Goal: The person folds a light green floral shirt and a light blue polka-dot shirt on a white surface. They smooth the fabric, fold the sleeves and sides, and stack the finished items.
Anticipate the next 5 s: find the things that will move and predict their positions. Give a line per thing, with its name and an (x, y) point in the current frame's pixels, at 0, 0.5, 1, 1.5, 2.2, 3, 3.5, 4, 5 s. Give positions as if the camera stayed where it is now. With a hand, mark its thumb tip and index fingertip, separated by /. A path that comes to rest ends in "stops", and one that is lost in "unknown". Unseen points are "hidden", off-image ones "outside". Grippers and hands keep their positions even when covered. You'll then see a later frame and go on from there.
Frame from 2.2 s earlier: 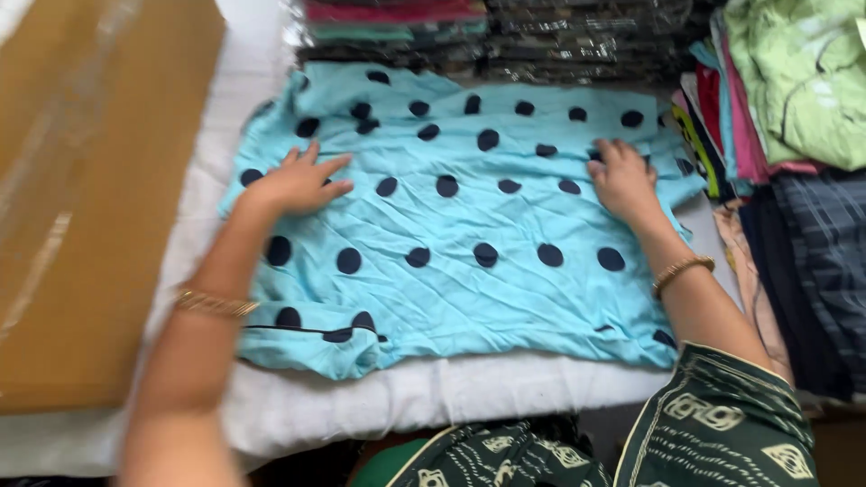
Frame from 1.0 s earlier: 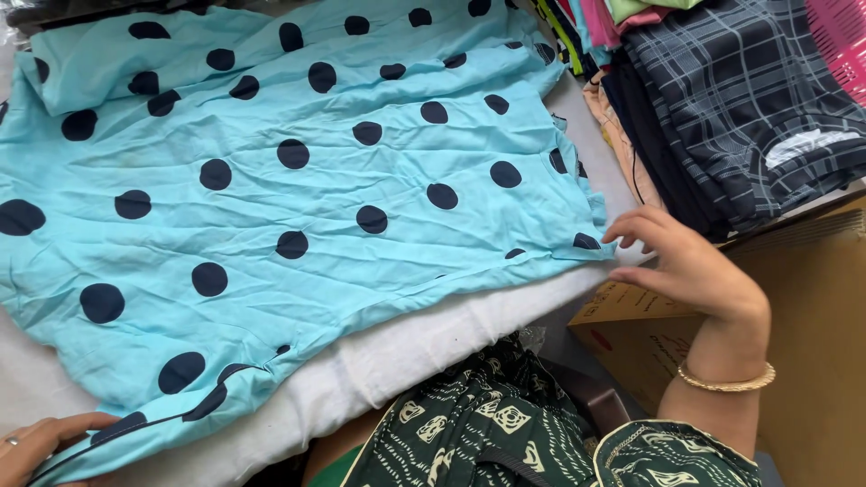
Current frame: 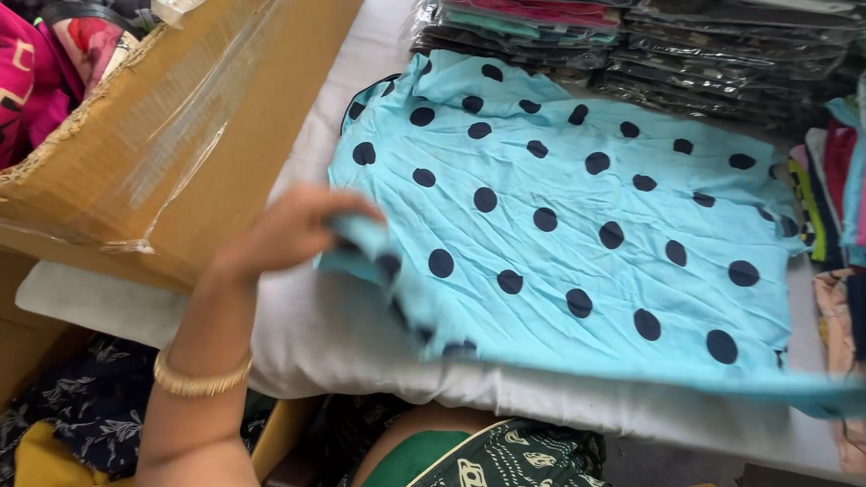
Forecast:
light blue polka-dot shirt: (562, 230) (562, 209) (571, 204) (556, 232) (552, 206) (573, 211) (543, 208) (556, 217) (569, 215)
left hand: (346, 233)/(382, 218) (338, 183)/(338, 155) (308, 226)/(338, 219) (325, 183)/(323, 180) (375, 189)/(382, 165) (409, 232)/(439, 210) (294, 217)/(314, 214) (398, 213)/(404, 164) (349, 190)/(340, 148)

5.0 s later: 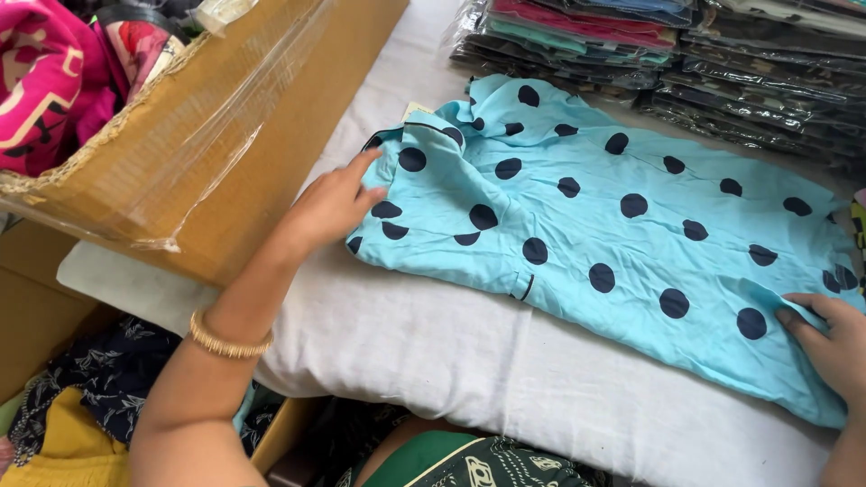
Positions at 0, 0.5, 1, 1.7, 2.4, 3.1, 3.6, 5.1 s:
light blue polka-dot shirt: (609, 237) (599, 239) (595, 231) (589, 223) (599, 227) (595, 239) (586, 208) (598, 237)
left hand: (385, 194)/(379, 152) (372, 243)/(385, 218) (484, 262)/(500, 230) (474, 241)/(468, 192) (461, 229)/(454, 187) (486, 128)/(454, 124) (497, 85)/(484, 87) (417, 166)/(442, 166)
right hand: (780, 313)/(789, 302) (804, 315)/(814, 296) (677, 308)/(679, 279) (516, 180)/(508, 158) (475, 216)/(467, 183) (753, 233)/(769, 211) (803, 192)/(827, 193) (814, 298)/(814, 280)

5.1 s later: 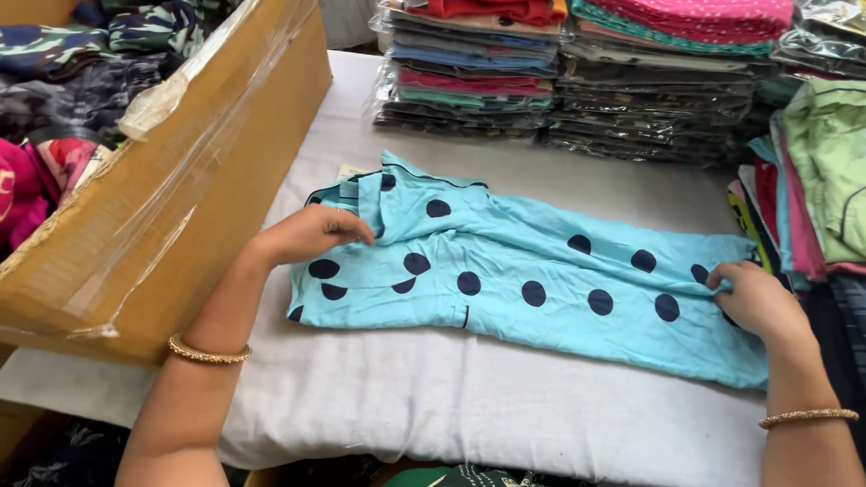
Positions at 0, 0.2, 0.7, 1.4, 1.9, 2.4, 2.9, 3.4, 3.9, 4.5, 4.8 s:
light blue polka-dot shirt: (528, 271) (531, 278) (508, 267) (509, 274) (530, 279) (531, 267) (520, 281) (526, 284) (520, 288) (513, 277) (505, 265)
left hand: (347, 230)/(371, 227) (335, 215)/(348, 223) (348, 191)/(348, 177) (355, 194)/(354, 190) (382, 207)/(383, 183) (369, 176)/(380, 159) (391, 204)/(403, 186) (392, 198)/(397, 166) (383, 205)/(394, 173) (370, 188)/(377, 164) (362, 168)/(372, 163)
right hand: (720, 294)/(716, 278) (704, 284)/(698, 272) (458, 190)/(472, 167) (473, 369)/(443, 342) (473, 341)/(450, 323) (470, 329)/(453, 310) (573, 289)/(561, 265) (764, 239)/(763, 228) (726, 247)/(715, 235) (656, 244)/(677, 216) (441, 293)/(419, 263)

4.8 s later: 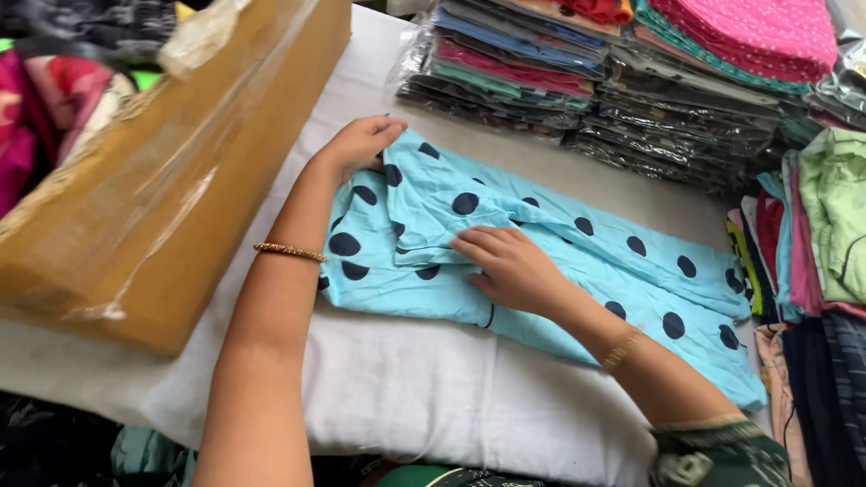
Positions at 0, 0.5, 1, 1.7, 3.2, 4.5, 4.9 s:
light blue polka-dot shirt: (541, 257) (521, 256) (538, 259) (551, 261) (548, 247) (509, 257) (540, 257)
left hand: (399, 133)/(408, 130) (372, 91)/(385, 104) (395, 124)/(410, 116) (434, 129)/(438, 118) (421, 97)/(425, 58) (412, 99)/(417, 57) (448, 131)/(450, 111)
right hand: (476, 276)/(460, 242) (443, 258)/(431, 245) (427, 264)/(410, 242) (415, 281)/(398, 243) (496, 161)/(476, 160) (406, 166)/(398, 140) (416, 181)/(416, 156)

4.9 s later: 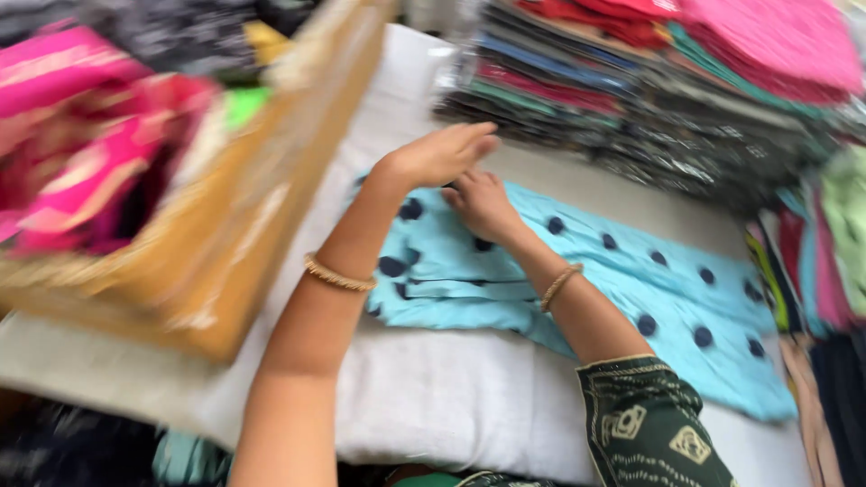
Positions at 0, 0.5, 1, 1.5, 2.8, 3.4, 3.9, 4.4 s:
light blue polka-dot shirt: (568, 277) (551, 297) (507, 291) (519, 284) (508, 256) (451, 251) (471, 239) (692, 265)
left hand: (487, 151)/(488, 130) (452, 247)/(458, 186) (682, 458)/(727, 441) (762, 470)/(780, 413) (688, 362)/(688, 342) (396, 274)/(375, 255) (383, 266)/(366, 258) (582, 133)/(602, 107)
right hand: (448, 196)/(448, 172) (730, 323)/(751, 307) (728, 323)/(771, 295) (752, 301)/(766, 289) (681, 243)/(671, 233) (412, 164)/(408, 154) (477, 160)/(484, 136) (839, 217)/(848, 191)

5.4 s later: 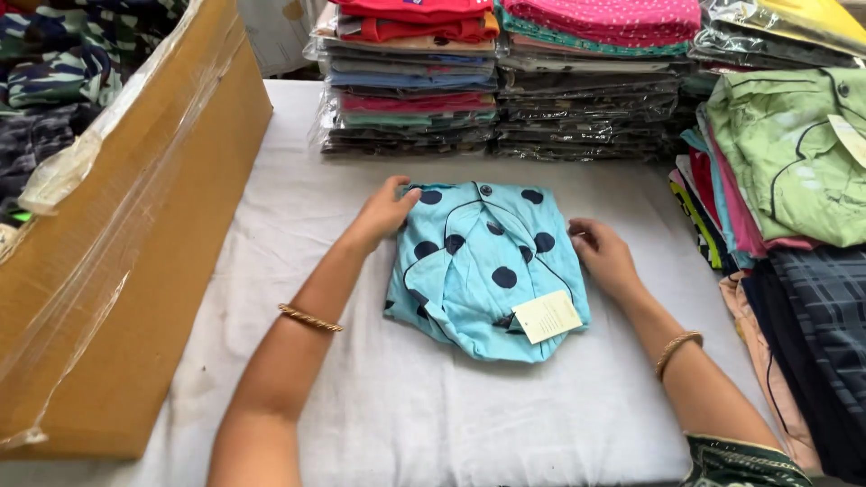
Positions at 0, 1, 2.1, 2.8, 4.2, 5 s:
left hand: (418, 195)/(410, 181) (406, 206)/(399, 175) (412, 267)/(419, 234) (397, 281)/(402, 255) (455, 208)/(440, 181) (400, 322)/(429, 302)
right hand: (578, 236)/(575, 220) (571, 248)/(567, 236) (572, 272)/(566, 261) (566, 288)/(566, 286) (499, 207)/(504, 186) (546, 340)/(532, 304)

